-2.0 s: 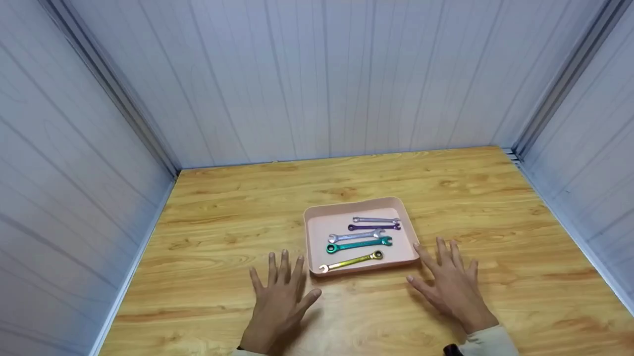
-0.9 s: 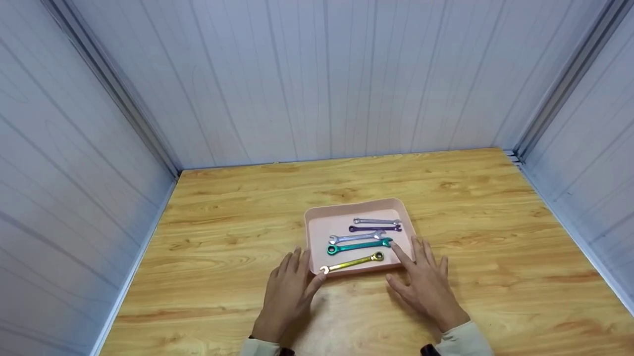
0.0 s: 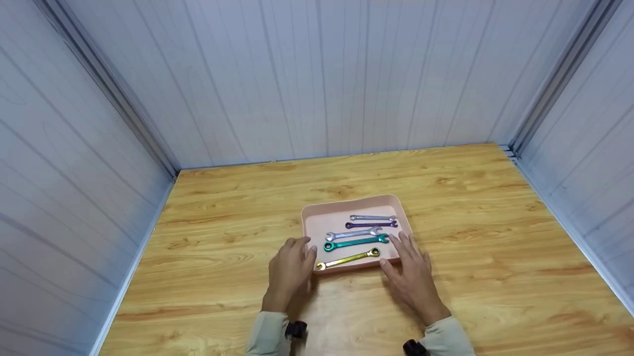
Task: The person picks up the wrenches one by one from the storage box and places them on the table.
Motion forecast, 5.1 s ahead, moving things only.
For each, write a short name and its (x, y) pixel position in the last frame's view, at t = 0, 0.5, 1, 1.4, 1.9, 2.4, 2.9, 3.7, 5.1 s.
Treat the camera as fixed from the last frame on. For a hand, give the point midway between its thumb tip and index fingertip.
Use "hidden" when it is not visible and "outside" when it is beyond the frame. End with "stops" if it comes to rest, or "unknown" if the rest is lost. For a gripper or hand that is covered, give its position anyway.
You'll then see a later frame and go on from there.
right hand: (382, 247) (381, 248) (379, 251) (381, 253) (380, 253) (381, 252) (382, 250) (364, 239) (363, 252)

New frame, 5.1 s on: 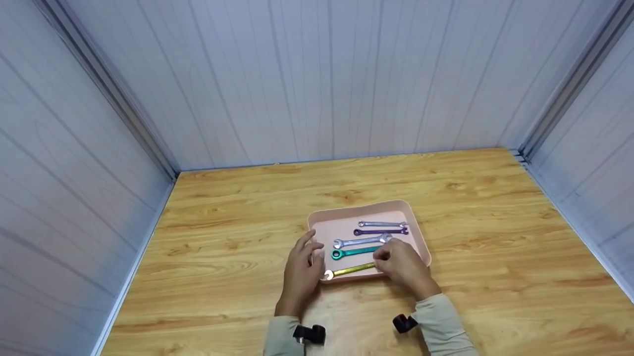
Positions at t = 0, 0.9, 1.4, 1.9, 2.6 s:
gold wrench: (355, 269) (355, 260) (354, 257) stops
right hand: (372, 261) (371, 261) (369, 258) (368, 254) (359, 257)

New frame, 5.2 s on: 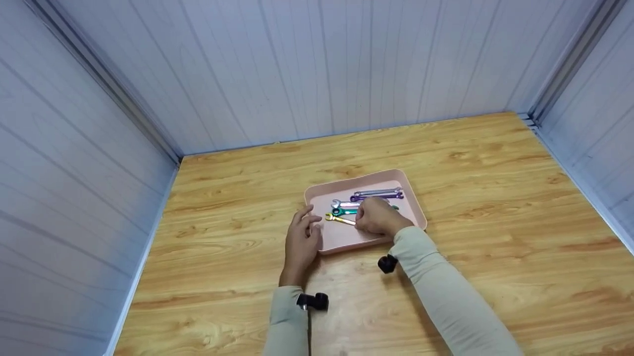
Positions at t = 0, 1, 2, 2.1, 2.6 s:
gold wrench: (354, 223) (356, 220) (367, 200) (368, 200) (374, 192)
right hand: (355, 226) (358, 221) (365, 204) (365, 203) (371, 193)

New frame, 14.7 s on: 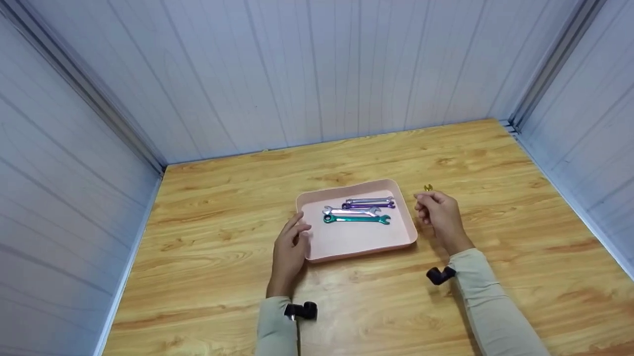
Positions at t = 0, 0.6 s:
right hand: (413, 194) (396, 185)

